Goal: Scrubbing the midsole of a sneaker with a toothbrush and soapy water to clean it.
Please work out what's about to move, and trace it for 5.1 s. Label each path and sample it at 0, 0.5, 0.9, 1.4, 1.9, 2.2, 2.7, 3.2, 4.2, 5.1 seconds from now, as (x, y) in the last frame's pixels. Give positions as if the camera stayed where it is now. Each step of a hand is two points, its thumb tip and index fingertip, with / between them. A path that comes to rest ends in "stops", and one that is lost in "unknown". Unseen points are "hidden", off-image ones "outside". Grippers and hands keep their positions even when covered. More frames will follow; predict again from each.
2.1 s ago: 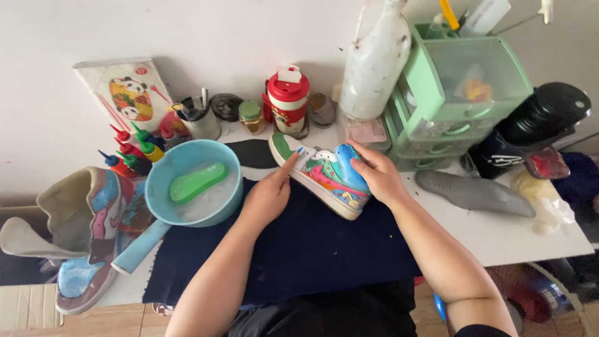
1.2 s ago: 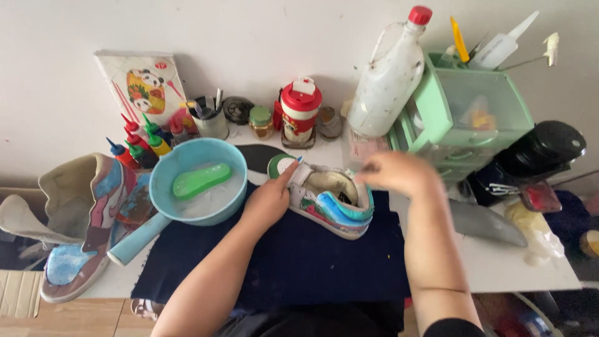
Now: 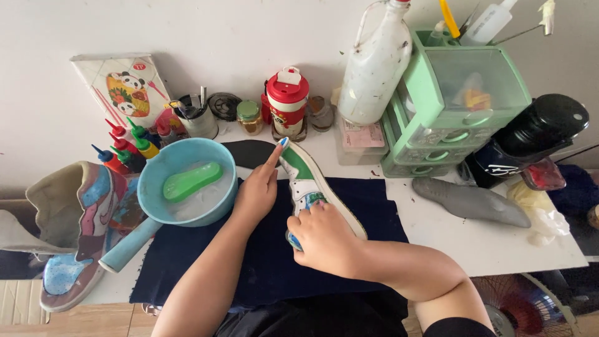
painted sneaker with green toe: (312, 195) (313, 178) (315, 177) (315, 179) (317, 180) (317, 181) (325, 173) (329, 171) (326, 168) (321, 172)
blue and white toothbrush: (276, 154) (281, 157) (277, 152) (281, 153) (285, 159) (287, 160) (292, 167) (300, 169) (294, 174) (361, 162)
left hand: (274, 172)/(278, 145) (277, 173)/(285, 150) (275, 167)/(278, 139) (274, 170)/(282, 142) (275, 181)/(291, 151) (272, 182)/(290, 152) (272, 189)/(293, 166) (287, 192)/(304, 166) (290, 187)/(280, 193) (331, 195)/(324, 207)
right hand: (298, 245)/(299, 228) (297, 218)/(295, 200) (292, 216)/(304, 205) (297, 224)/(290, 217) (297, 226)/(289, 219) (295, 228)/(288, 219) (315, 214)/(307, 211) (310, 206)/(304, 206) (309, 209)/(306, 206) (364, 148)/(360, 147)

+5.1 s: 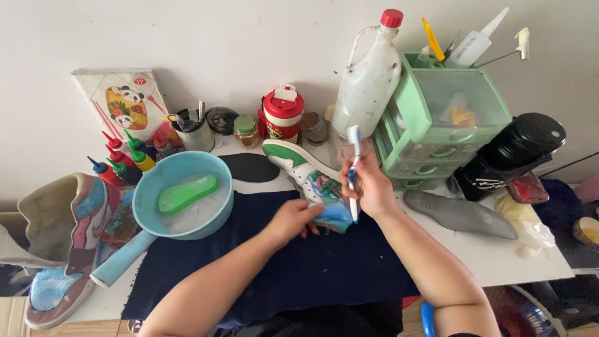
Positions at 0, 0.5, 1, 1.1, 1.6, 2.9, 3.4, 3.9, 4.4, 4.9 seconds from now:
painted sneaker with green toe: (315, 184) (293, 212) stops
blue and white toothbrush: (354, 174) (312, 176) (311, 173) (311, 176) (303, 193) (314, 181) (298, 198) (308, 184) (317, 177) (311, 200)
left hand: (325, 207)/(319, 218) (278, 221)/(279, 220) (282, 190)/(285, 200) stops
right hand: (357, 160)/(353, 159) (321, 175)/(314, 173) (320, 176)/(321, 177) (321, 180)/(318, 180) (311, 195)/(311, 193) (328, 186)/(324, 183) (305, 203)/(308, 202) (320, 187)/(319, 188) (328, 183)/(328, 182) (319, 201)/(319, 201)

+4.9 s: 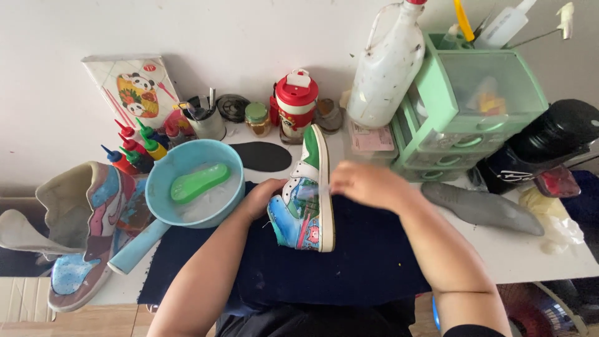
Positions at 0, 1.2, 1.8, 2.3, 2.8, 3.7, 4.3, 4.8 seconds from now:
blue and white toothbrush: (325, 188) (330, 186) (324, 187) (330, 168) (326, 169) (318, 179) (316, 183) (322, 169)
right hand: (334, 190)/(333, 190) (341, 181)/(343, 183) (334, 189)/(335, 188) (342, 172)/(347, 174) (334, 173)/(341, 173) (327, 185)/(334, 184) (329, 189)/(332, 186) (332, 177)/(336, 176)

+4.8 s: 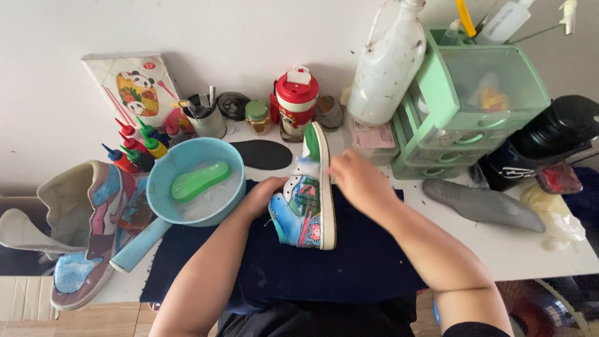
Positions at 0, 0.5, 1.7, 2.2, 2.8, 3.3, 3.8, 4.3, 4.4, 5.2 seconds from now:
blue and white toothbrush: (324, 167) (316, 189) (324, 173) (314, 183) (329, 163) (319, 173) (313, 185) (316, 198) (326, 173) (327, 186)
left hand: (296, 175)/(300, 187) (295, 176)/(300, 186) (296, 176)/(300, 189) (295, 175)/(300, 186) (295, 175)/(301, 184) (299, 171)/(301, 167) (298, 175)/(304, 170) stops
right hand: (334, 175)/(338, 174) (321, 194)/(327, 191) (336, 175)/(339, 180) (319, 187)/(329, 187) (335, 167)/(346, 170) (328, 178)/(336, 180) (317, 189)/(330, 189) (328, 201)/(331, 203) (343, 178)/(341, 180) (335, 190)/(337, 189)

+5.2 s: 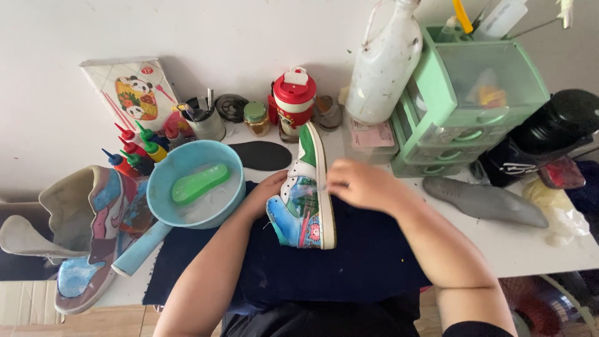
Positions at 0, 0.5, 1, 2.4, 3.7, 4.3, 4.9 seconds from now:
blue and white toothbrush: (324, 187) (328, 187) (341, 175) (336, 167) (328, 161) (315, 175) (322, 177)
left hand: (293, 178)/(300, 174) (292, 178)/(299, 174) (291, 178)/(299, 173) (291, 191)/(302, 167) (286, 204)/(307, 168) stops
right hand: (331, 191)/(333, 190) (341, 188)/(342, 188) (347, 176)/(353, 176) (347, 168)/(348, 169) (339, 167)/(340, 167) (326, 181)/(326, 178) (336, 180)/(337, 181)

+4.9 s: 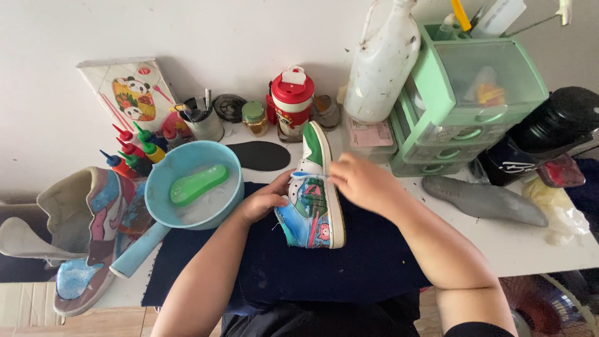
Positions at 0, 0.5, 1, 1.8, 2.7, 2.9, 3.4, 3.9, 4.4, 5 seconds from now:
blue and white toothbrush: (321, 177) (330, 164) (331, 168) (328, 182) (331, 185) (333, 177) (323, 187) (313, 192) (317, 187) (323, 174)
right hand: (335, 180)/(336, 180) (343, 169)/(336, 167) (343, 170)/(346, 174) (341, 182)/(343, 181) (335, 190)/(337, 188) (341, 180)/(343, 179) (330, 189)/(335, 187) (321, 196)/(327, 193) (328, 190)/(334, 189) (336, 176)/(337, 179)

